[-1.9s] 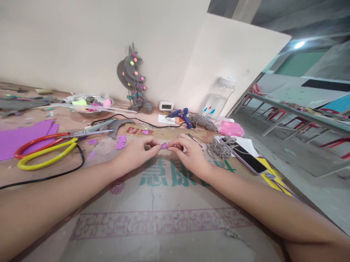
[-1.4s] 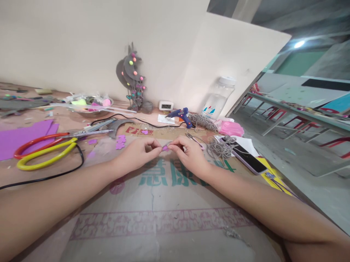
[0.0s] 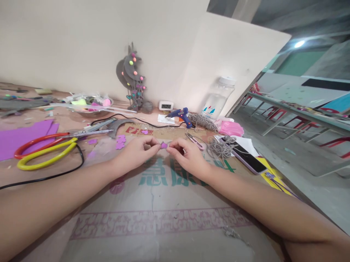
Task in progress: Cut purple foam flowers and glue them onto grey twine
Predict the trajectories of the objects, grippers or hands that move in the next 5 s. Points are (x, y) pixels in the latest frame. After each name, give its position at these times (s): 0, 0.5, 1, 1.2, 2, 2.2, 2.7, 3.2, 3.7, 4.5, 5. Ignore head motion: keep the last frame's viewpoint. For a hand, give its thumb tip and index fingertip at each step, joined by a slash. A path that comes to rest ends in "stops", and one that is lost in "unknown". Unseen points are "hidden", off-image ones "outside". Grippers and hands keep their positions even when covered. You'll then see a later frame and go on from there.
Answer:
purple foam flower on grey twine: (164, 146) (162, 142) (162, 142) (163, 142) (163, 142) (163, 142) (160, 140) stops
blue hot glue gun: (181, 115) (181, 115) (181, 115) (181, 115) (189, 109) (193, 117) (192, 138) (186, 145) stops
left hand: (160, 146)/(159, 152) (159, 143)/(157, 148) (158, 144)/(157, 149) (158, 144)/(157, 149) (159, 144)/(157, 149) (158, 143)/(157, 148) (157, 141)/(157, 146) stops
right hand: (168, 149)/(170, 151) (191, 122)/(194, 127) (192, 124)/(196, 126) (190, 117)/(191, 119) (183, 117)/(183, 119) (185, 126)/(184, 125) (183, 145)/(183, 143) (180, 151)/(182, 150) stops

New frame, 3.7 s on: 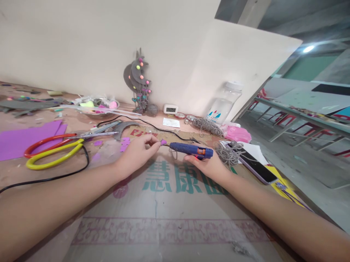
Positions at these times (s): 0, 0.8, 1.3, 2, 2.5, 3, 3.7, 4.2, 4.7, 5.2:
purple foam flower on grey twine: (164, 142) (163, 143) (163, 143) (162, 140) (164, 143) (164, 142) (164, 142) (166, 146) (168, 149) (168, 152)
blue hot glue gun: (191, 150) (191, 151) (191, 151) (194, 146) (200, 120) (186, 119) stops
left hand: (161, 143)/(159, 148) (161, 144)/(160, 148) (162, 144)/(160, 148) (159, 142)/(157, 148) (162, 143)/(160, 148) (161, 143)/(159, 149) (160, 144)/(161, 147) (163, 147)/(162, 151) (163, 151)/(162, 156) (165, 153)/(164, 157)
right hand: (184, 155)/(188, 156) (183, 157)/(187, 155) (183, 156)/(187, 155) (187, 150)/(189, 151) (194, 125)/(193, 125) (185, 122)/(187, 122) (171, 152)/(172, 138) (175, 150)/(171, 151) (172, 150)/(173, 151) (171, 150)/(169, 153)

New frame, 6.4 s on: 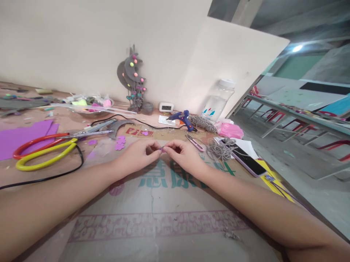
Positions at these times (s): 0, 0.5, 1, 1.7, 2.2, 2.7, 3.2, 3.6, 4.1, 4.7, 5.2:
purple foam flower on grey twine: (162, 149) (163, 149) (163, 148) (161, 144) (159, 140) (160, 142) (160, 142) (161, 142) (158, 140) (158, 139) (156, 136)
blue hot glue gun: (182, 117) (182, 117) (182, 117) (182, 117) (182, 117) (182, 117) (182, 117) (181, 117) (196, 122) (189, 142) (186, 147)
left hand: (160, 152)/(159, 155) (160, 150)/(159, 155) (161, 147)/(159, 152) (158, 143)/(157, 148) (157, 140)/(156, 145) (157, 142)/(156, 147) (158, 142)/(156, 148) (157, 142)/(158, 147) (154, 140)/(153, 145) (155, 139)/(154, 144) (153, 137)/(154, 141)
right hand: (165, 148)/(163, 151) (165, 148)/(163, 151) (166, 146)/(165, 150) (170, 146)/(165, 139) (180, 133)/(183, 136) (198, 128)/(193, 127) (189, 125)/(189, 119) (182, 122)/(184, 117) (189, 131)/(188, 131) (182, 149)/(186, 146) (179, 152)/(183, 149)

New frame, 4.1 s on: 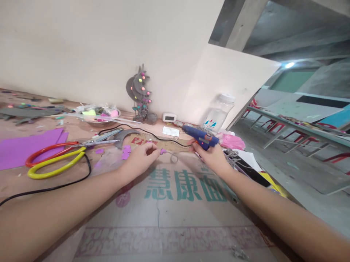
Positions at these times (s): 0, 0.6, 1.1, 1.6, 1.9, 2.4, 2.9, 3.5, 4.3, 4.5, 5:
blue hot glue gun: (201, 136) (195, 155) (191, 159) stops
right hand: (193, 143)/(192, 142) (187, 160)/(190, 158) (184, 164)/(187, 161) (183, 166)/(186, 164) stops

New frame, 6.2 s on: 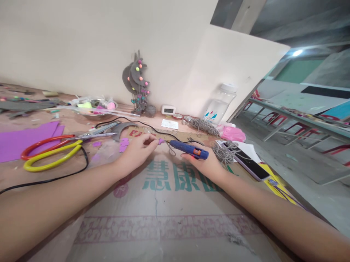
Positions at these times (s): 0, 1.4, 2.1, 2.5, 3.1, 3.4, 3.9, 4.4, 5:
purple foam flower on grey twine: (161, 141) (162, 142) (163, 143) (164, 144) stops
blue hot glue gun: (189, 149) (185, 120) stops
left hand: (159, 141)/(158, 146) (161, 141)/(160, 146) (160, 143)/(160, 148) (162, 144)/(162, 148) (163, 145)/(164, 149) (165, 147)/(165, 148) (165, 149)/(164, 151) (162, 145)/(162, 148) (164, 147)/(164, 150)
right hand: (181, 154)/(185, 152) (184, 129)/(184, 127) (169, 148)/(171, 148) (167, 148)/(167, 153) (165, 151)/(164, 151) (165, 150)/(166, 152) stops

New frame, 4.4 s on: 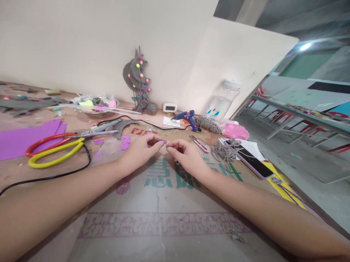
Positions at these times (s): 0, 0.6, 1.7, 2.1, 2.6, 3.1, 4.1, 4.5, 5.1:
purple foam flower on grey twine: (165, 143) (167, 144) (165, 143) (166, 146) (166, 143) (169, 143) (165, 152) (167, 149) (169, 146)
left hand: (163, 142)/(164, 145) (166, 145)/(165, 147) (165, 145)/(164, 148) (165, 148)/(165, 149) (167, 144)/(163, 149) (168, 146)/(166, 149) (168, 153)/(174, 146) (161, 149)/(167, 142) (166, 146)/(169, 150)
right hand: (167, 148)/(167, 149) (167, 148)/(167, 151) (169, 147)/(169, 149) (171, 145)/(169, 145) (168, 148)/(166, 150) (169, 146)/(169, 149) (168, 150)/(167, 153) (170, 147)/(169, 151) (172, 143)/(172, 148)

